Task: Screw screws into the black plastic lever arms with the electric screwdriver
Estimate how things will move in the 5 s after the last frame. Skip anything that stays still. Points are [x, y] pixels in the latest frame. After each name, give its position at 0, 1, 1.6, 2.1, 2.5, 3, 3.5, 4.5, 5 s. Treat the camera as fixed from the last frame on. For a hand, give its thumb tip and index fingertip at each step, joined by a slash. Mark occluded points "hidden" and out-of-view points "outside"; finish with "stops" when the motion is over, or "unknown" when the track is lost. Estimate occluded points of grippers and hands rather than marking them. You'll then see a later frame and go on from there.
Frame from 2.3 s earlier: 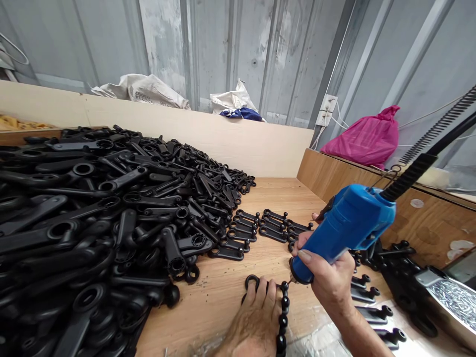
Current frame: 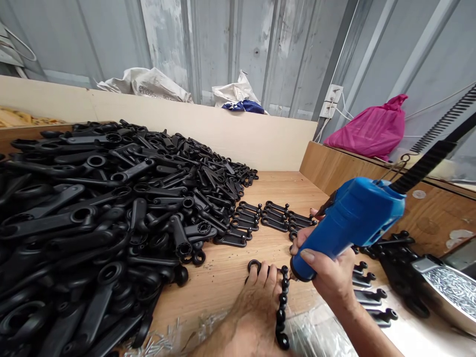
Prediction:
blue electric screwdriver: [348, 224] [328, 246] [357, 233] [357, 232] [354, 234] [345, 235] [332, 263] [354, 241] [349, 247]
left hand: [279, 301]/[281, 275] outside/[292, 276] [305, 353]/[288, 272] outside/[291, 271] outside/[293, 271] outside/[295, 274] outside/[294, 277] outside/[291, 274] outside/[291, 277]
right hand: [300, 249]/[299, 245] [282, 275]/[290, 267] [315, 268]/[308, 252] [311, 265]/[307, 244] [307, 268]/[305, 223] [293, 273]/[293, 261] [278, 307]/[289, 294] [311, 289]/[303, 261] [292, 305]/[288, 276]

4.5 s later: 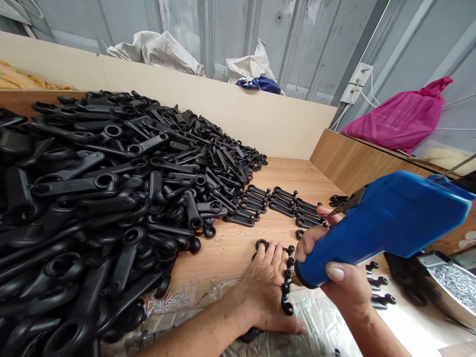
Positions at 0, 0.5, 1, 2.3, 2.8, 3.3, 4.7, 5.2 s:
blue electric screwdriver: [379, 226] [370, 232] [385, 248] [382, 242] [428, 266] outside outside outside
bunch of black lever arms: [274, 283] [274, 281] [273, 281] [275, 282] [270, 288] [264, 293] hidden hidden
right hand: [329, 266]/[318, 242] [307, 278]/[301, 254] [329, 299]/[310, 241] [329, 314]/[307, 281] unknown

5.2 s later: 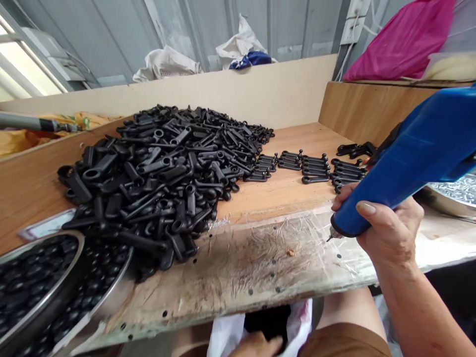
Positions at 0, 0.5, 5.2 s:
blue electric screwdriver: [409, 159] [392, 129] hidden
right hand: [351, 202]/[354, 196] [361, 141]/[369, 145] unknown

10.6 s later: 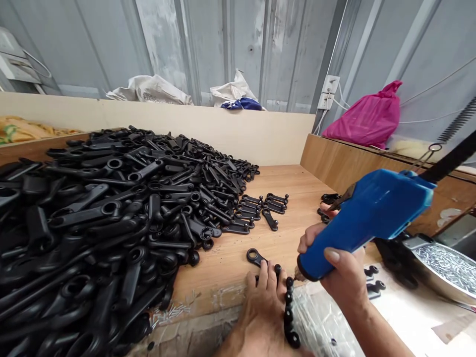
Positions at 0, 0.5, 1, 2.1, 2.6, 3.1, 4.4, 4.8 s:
blue electric screwdriver: [364, 220] [353, 224] [357, 226] [360, 224] [355, 228] [347, 232] [380, 242] [377, 249]
left hand: [284, 295]/[283, 272] [280, 295]/[283, 274] [288, 299]/[284, 274] [299, 318]/[284, 273] [299, 315]/[286, 274] [324, 355]/[292, 269] outside/[294, 273] outside/[296, 275]
right hand: [320, 248]/[314, 237] [319, 261]/[306, 240] [321, 264]/[304, 249] [324, 265]/[309, 248] [308, 273]/[301, 259] [298, 279]/[294, 267] [341, 286]/[319, 230] [329, 305]/[310, 276]

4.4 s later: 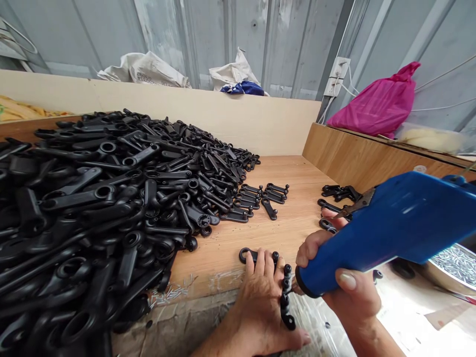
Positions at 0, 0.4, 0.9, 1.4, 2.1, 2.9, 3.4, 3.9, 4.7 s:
blue electric screwdriver: [387, 230] [383, 237] [372, 251] [388, 259] [392, 249] hidden hidden [365, 281] hidden
bunch of black lever arms: [274, 291] [273, 293] [275, 295] [274, 299] [273, 301] [274, 301] [275, 300] [269, 298] hidden
right hand: [341, 274]/[319, 218] [327, 294]/[308, 264] [302, 299]/[299, 284] [334, 319]/[313, 272] [378, 311]/[341, 228] unknown

